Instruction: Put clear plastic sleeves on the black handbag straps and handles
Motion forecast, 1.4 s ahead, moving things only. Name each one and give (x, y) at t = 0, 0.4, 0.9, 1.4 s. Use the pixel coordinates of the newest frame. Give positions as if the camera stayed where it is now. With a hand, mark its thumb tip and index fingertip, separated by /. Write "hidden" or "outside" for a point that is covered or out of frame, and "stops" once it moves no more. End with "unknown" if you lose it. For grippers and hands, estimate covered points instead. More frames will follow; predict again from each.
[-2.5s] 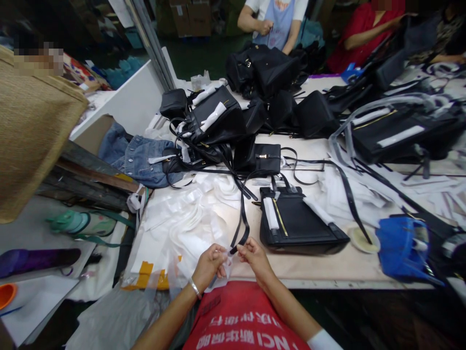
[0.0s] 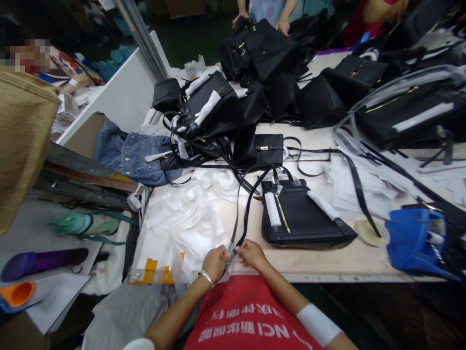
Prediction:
left hand: (230, 255)/(227, 261) (226, 249)/(226, 250) stops
right hand: (233, 247)/(241, 250) (228, 245)/(235, 248) (235, 233)/(235, 237) (237, 235)/(237, 235)

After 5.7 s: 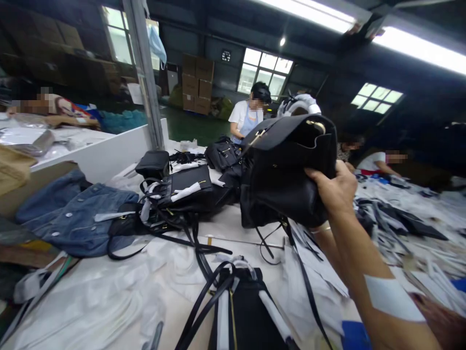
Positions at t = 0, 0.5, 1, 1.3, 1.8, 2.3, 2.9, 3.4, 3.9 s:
black backpack with gold zipper: (244, 316) (244, 316) (244, 316) (244, 316) (244, 316) outside outside outside (326, 323)
clear plastic sleeve: hidden hidden (156, 329) outside outside outside (259, 321) (263, 305) (266, 279)
black backpack with gold clasp: (288, 173) (264, 208) (246, 225) (244, 228) stops
right hand: (310, 169)/(319, 168) (262, 201)/(267, 198) (222, 233)/(220, 222) (192, 339)/outside outside (223, 334)/(221, 327) (273, 315)/(264, 321) (282, 296)/(278, 296) (286, 287)/(274, 275)

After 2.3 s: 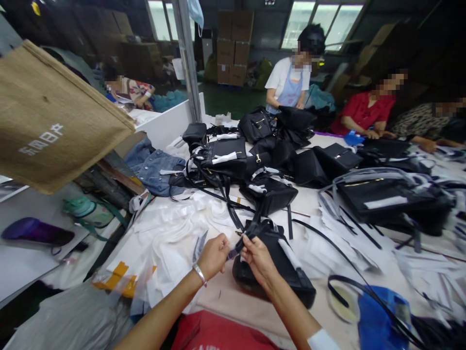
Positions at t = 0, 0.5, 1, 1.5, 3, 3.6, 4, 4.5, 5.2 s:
black backpack with gold zipper: (277, 267) (277, 265) (284, 262) (285, 261) (277, 263) (277, 261) (280, 261) (281, 264) (278, 267)
clear plastic sleeve: (230, 253) (273, 238) (278, 232) (284, 219) (257, 262) (262, 255) (271, 244) (273, 237) (271, 232)
right hand: (246, 237)/(245, 237) (285, 237)/(278, 241) (297, 231)/(294, 232) (302, 226)/(292, 219) (286, 249)/(286, 253) (287, 235)/(286, 237) (285, 234)/(285, 238) (282, 230)/(280, 231) (277, 224)/(273, 224)

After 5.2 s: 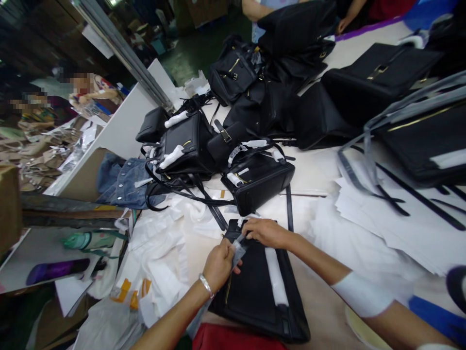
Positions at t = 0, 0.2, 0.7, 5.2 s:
clear plastic sleeve: (238, 252) (238, 249) (240, 239) hidden
left hand: (236, 244)/(236, 252) (237, 242)/(237, 248) (238, 234)/(239, 240) unknown
right hand: (249, 236)/(244, 235) (249, 233)/(243, 229) (252, 230)/(245, 223) unknown

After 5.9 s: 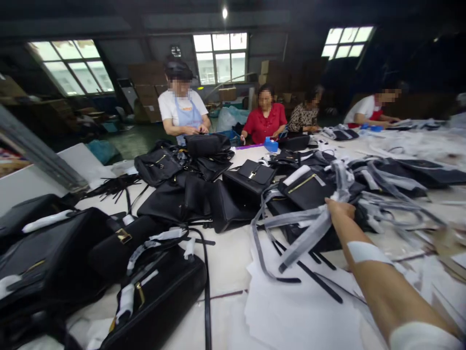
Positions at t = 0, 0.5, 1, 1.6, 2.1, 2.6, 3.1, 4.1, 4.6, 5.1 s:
clear plastic sleeve: (306, 231) (299, 218) stops
black backpack with gold clasp: (157, 297) (157, 297) (141, 332) outside outside hidden hidden hidden hidden outside

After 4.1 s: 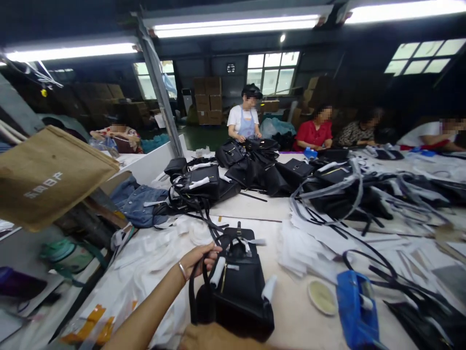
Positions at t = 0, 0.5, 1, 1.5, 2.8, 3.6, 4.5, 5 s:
black backpack with gold clasp: (240, 287) (238, 281) (245, 263) (250, 263) (242, 265) (251, 274) stops
left hand: (215, 243)/(221, 250) (202, 278)/(206, 264) (211, 281)/(211, 277) (196, 279)/(194, 284) (190, 267)/(196, 274) (200, 276)/(202, 272) (173, 303)/(173, 282) (170, 288)/(170, 283)

